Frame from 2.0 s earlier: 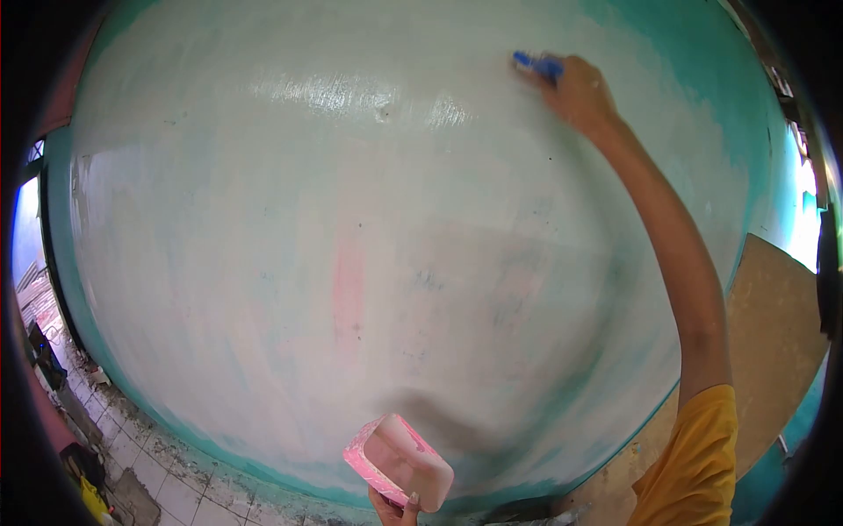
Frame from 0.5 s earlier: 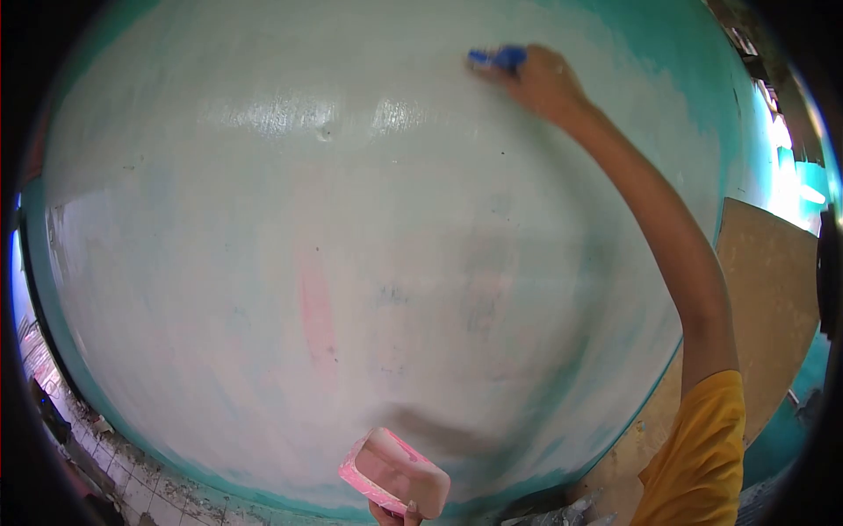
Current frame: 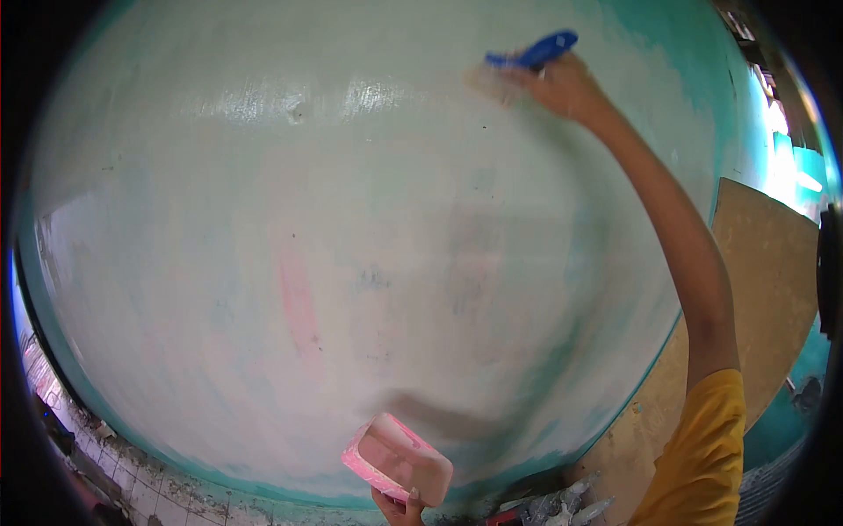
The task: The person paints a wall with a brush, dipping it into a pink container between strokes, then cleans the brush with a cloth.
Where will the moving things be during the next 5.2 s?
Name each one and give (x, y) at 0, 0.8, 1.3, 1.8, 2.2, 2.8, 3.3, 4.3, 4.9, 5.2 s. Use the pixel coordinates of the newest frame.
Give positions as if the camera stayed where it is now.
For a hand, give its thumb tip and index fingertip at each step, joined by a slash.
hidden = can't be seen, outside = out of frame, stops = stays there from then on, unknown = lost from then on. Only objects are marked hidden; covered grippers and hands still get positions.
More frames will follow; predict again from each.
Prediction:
blue-handled paintbrush: (519, 62) (564, 53) (561, 155) (539, 277) (592, 340) (591, 442) (594, 445) (651, 222) (564, 205) (568, 39)
pink plastic paint container: (398, 460) (422, 464) (462, 466) (476, 468) (483, 419) (519, 431) (525, 437) (485, 436) (436, 429) (448, 418)
left hand: (418, 490)/(385, 473) (444, 496)/(406, 475) (476, 492)/(444, 485) (497, 492)/(462, 486) (508, 451)/(462, 442) (553, 468)/(500, 449) (560, 471)/(505, 456) (514, 470)/(460, 458) (464, 468)/(409, 453) (472, 456)/(418, 440)
right hand: (504, 69)/(512, 59) (552, 63)/(563, 61) (557, 166)/(566, 162) (547, 277)/(540, 267) (576, 343)/(574, 323) (580, 451)/(579, 439) (586, 452)/(583, 445) (633, 221)/(637, 194) (567, 213)/(563, 203) (560, 46)/(562, 43)

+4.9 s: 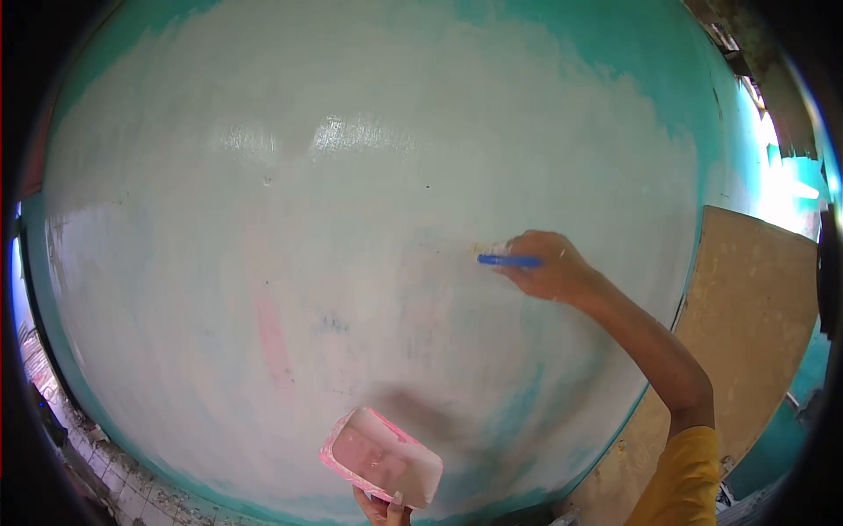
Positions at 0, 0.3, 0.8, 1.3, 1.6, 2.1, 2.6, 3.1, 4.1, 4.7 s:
blue-handled paintbrush: (503, 259) (513, 85) (497, 233) (500, 35) (485, 185) (499, 53) (454, 274) (462, 302) (439, 412) (472, 447)
pink plastic paint container: (382, 458) (392, 449) (394, 438) (403, 433) (402, 439) (402, 445) (395, 450) (395, 450) (389, 454) (384, 449)
left hand: (399, 494)/(360, 476) (407, 485)/(368, 466) (416, 472)/(376, 454) (430, 465)/(383, 454) (426, 469)/(379, 461) (425, 475)/(383, 468) (412, 477)/(381, 469) (414, 476)/(378, 469) (402, 474)/(375, 469) (402, 473)/(373, 462)
right hand: (505, 266)/(503, 256) (503, 95)/(509, 90) (500, 236)/(491, 226) (495, 44)/(510, 50) (489, 184)/(489, 177) (494, 62)/(505, 67) (457, 280)/(459, 275) (475, 305)/(462, 292) (446, 414)/(438, 403) (470, 448)/(466, 439)

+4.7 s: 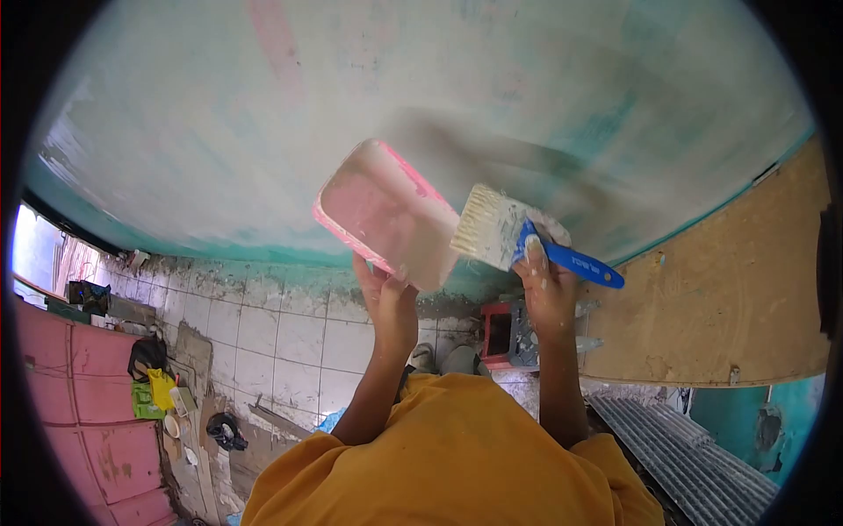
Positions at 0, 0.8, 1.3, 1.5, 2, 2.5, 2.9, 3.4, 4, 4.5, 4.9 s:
blue-handled paintbrush: (532, 243) (495, 290) (617, 227) (728, 123) hidden hidden hidden hidden hidden hidden hidden
pink plastic paint container: (386, 216) (388, 215) (435, 197) (449, 177) (486, 147) (495, 162) (492, 172) (483, 170) stops
left hand: (405, 271)/(369, 234) (405, 290)/(364, 237) (446, 259)/(402, 213) (466, 242)/(410, 193) (516, 209)/(449, 172) (523, 218)/(457, 188) (516, 219)/(462, 191) (515, 217)/(456, 194) stops
right hand: (530, 245)/(527, 223) (475, 287)/(485, 270) (605, 214)/(606, 219) (713, 100)/(717, 101) unknown

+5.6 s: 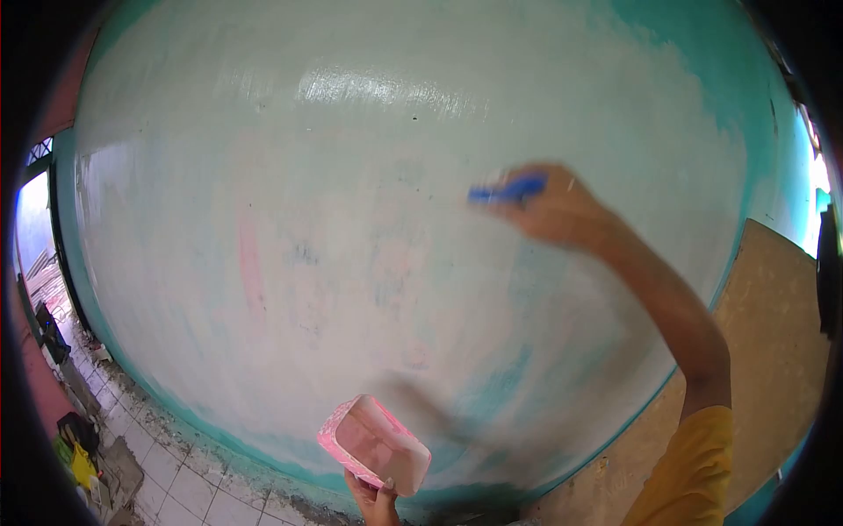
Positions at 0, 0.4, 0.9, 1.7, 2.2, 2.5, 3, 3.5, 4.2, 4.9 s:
blue-handled paintbrush: (504, 192) (516, 51) (497, 117) (462, 187) (397, 380) (396, 422) (436, 514) outside (577, 525) (716, 274)
pink plastic paint container: (374, 444) (365, 442) (346, 443) (305, 456) (306, 457) (306, 450) (342, 445) (438, 480) (512, 492) (500, 463)
left hand: (387, 479)/(359, 457) (375, 475)/(350, 454) (347, 476)/(333, 453) (309, 496)/(287, 465) (310, 496)/(290, 465) (306, 491)/(289, 458) (346, 490)/(325, 450) outside/(416, 482) outside/(482, 503) (508, 497)/(475, 471)
right hand: (495, 206)/(498, 195) (515, 56)/(528, 51) (472, 129)/(495, 126) (434, 196)/(447, 185) (407, 386)/(398, 368) (382, 426)/(385, 408) (439, 515)/(446, 498) outside/(487, 520) outside/(577, 521) (709, 269)/(708, 261)

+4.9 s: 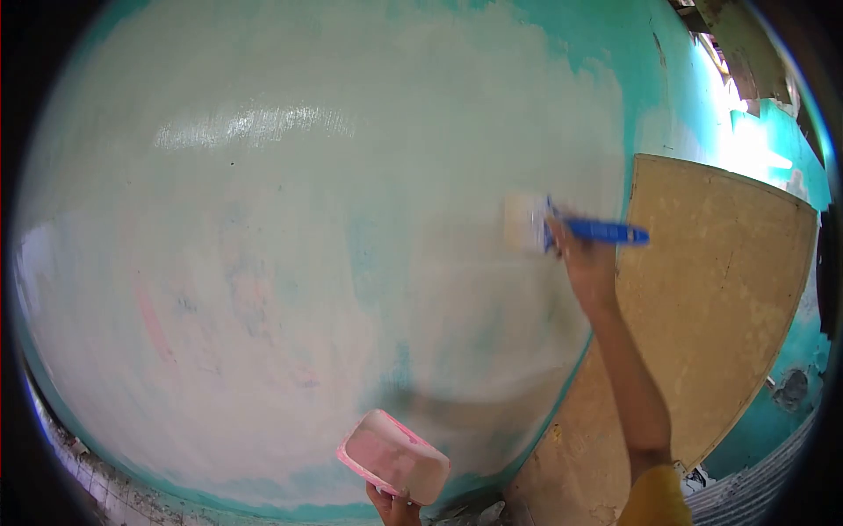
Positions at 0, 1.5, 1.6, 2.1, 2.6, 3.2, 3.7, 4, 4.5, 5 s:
blue-handled paintbrush: (566, 226) (467, 225) (468, 241) (471, 126) (503, 101) (496, 212) (465, 236) (479, 165) (461, 243) (467, 106)
pink plastic paint container: (394, 456) (411, 465) (412, 465) (413, 465) (408, 466) (405, 464) (401, 466) (401, 465) (396, 463) (392, 463)
left hand: (404, 487)/(379, 467) (437, 488)/(398, 483) (438, 488)/(398, 482) (433, 488)/(401, 480) (433, 497)/(390, 486) (420, 495)/(392, 478) (411, 491)/(388, 478) (415, 490)/(384, 476) (411, 486)/(385, 476) (406, 485)/(381, 477)
right hand: (553, 224)/(554, 215) (482, 230)/(478, 222) (472, 246)/(472, 237) (478, 134)/(479, 129) (489, 110)/(490, 95) (489, 241)/(486, 221) (473, 244)/(465, 231) (472, 177)/(474, 163) (471, 249)/(463, 239) (462, 109)/(468, 102)

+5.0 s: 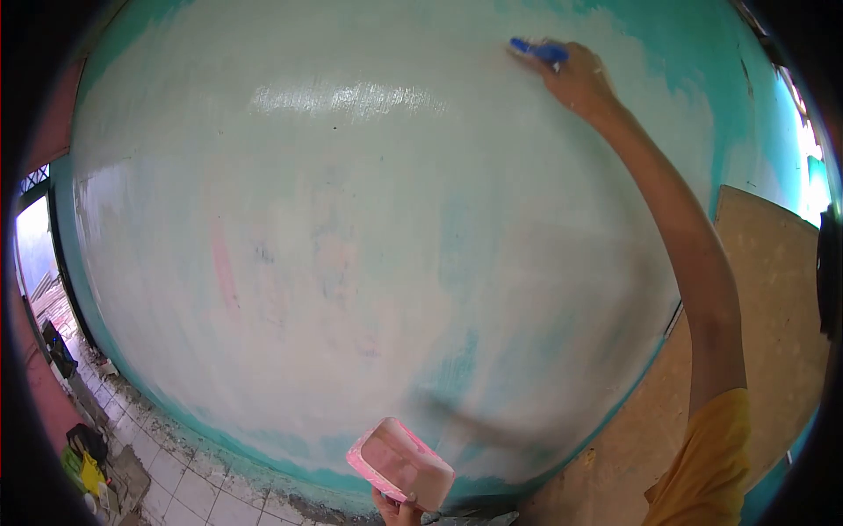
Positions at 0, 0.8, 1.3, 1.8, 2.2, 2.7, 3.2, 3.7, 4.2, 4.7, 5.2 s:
blue-handled paintbrush: (536, 50) (540, 456) (531, 508) (526, 509) (564, 493) (601, 464) (673, 288) (643, 150) (650, 68) (635, 188) (667, 53)
pink plastic paint container: (400, 464) (424, 423) (454, 454) (462, 462) (486, 453) (495, 455) (510, 457) (513, 454) (499, 451) (501, 454) (499, 468)
left hand: (406, 493)/(384, 476) (440, 472)/(398, 439) (463, 516)/(416, 468) (476, 518)/(429, 471) (501, 504)/(456, 466) (512, 493)/(469, 473) (533, 498)/(480, 478) (534, 489)/(487, 472) (520, 487)/(472, 471) (526, 489)/(473, 470) (523, 503)/(469, 488)
right hand: (529, 50)/(537, 48) (542, 459)/(542, 442) (515, 512)/(525, 497) (511, 504)/(515, 498) (555, 483)/(557, 491) (599, 454)/(600, 470) (669, 282)/(663, 281) (649, 157)/(646, 141) (646, 75)/(643, 67) (640, 199)/(641, 191) (662, 60)/(664, 51)

